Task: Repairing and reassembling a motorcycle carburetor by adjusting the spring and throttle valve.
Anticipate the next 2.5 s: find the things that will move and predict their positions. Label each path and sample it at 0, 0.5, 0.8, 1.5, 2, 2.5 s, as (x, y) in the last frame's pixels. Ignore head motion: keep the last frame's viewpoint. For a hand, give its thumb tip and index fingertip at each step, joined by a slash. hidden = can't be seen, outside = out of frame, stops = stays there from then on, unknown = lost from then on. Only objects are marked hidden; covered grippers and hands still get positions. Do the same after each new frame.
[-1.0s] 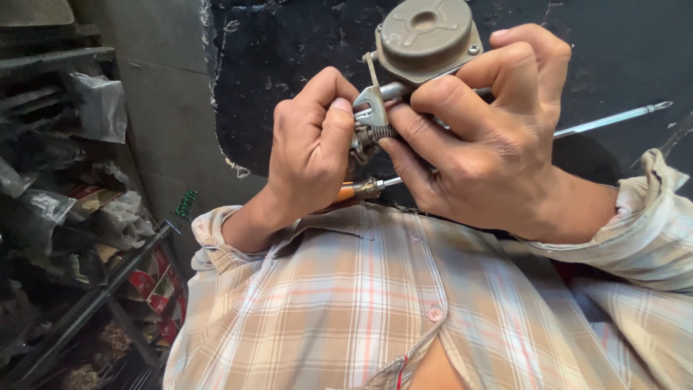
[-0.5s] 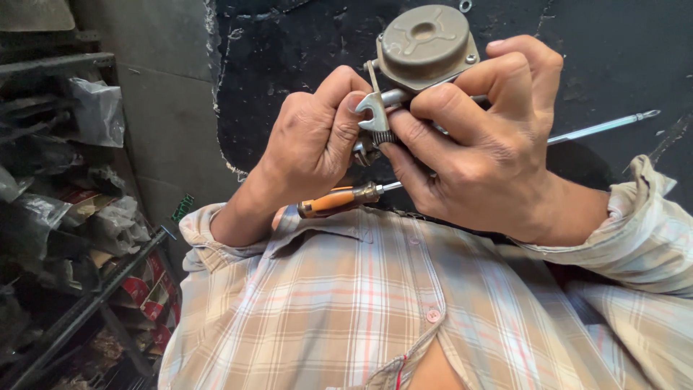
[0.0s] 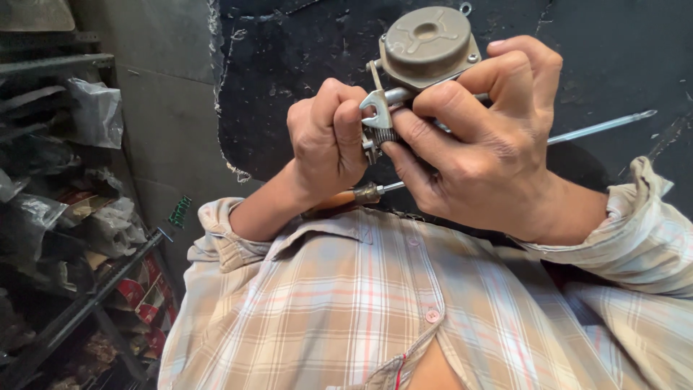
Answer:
left hand: (360, 99)/(365, 106) (365, 109)/(369, 105) (371, 107)/(371, 107) (391, 153)/(386, 113) (382, 140)/(394, 130) (392, 144)/(396, 136)
right hand: (399, 145)/(399, 116) (397, 144)/(396, 110) (415, 140)/(410, 120) (440, 140)/(427, 126) (411, 143)/(421, 118) (405, 164)/(432, 118)

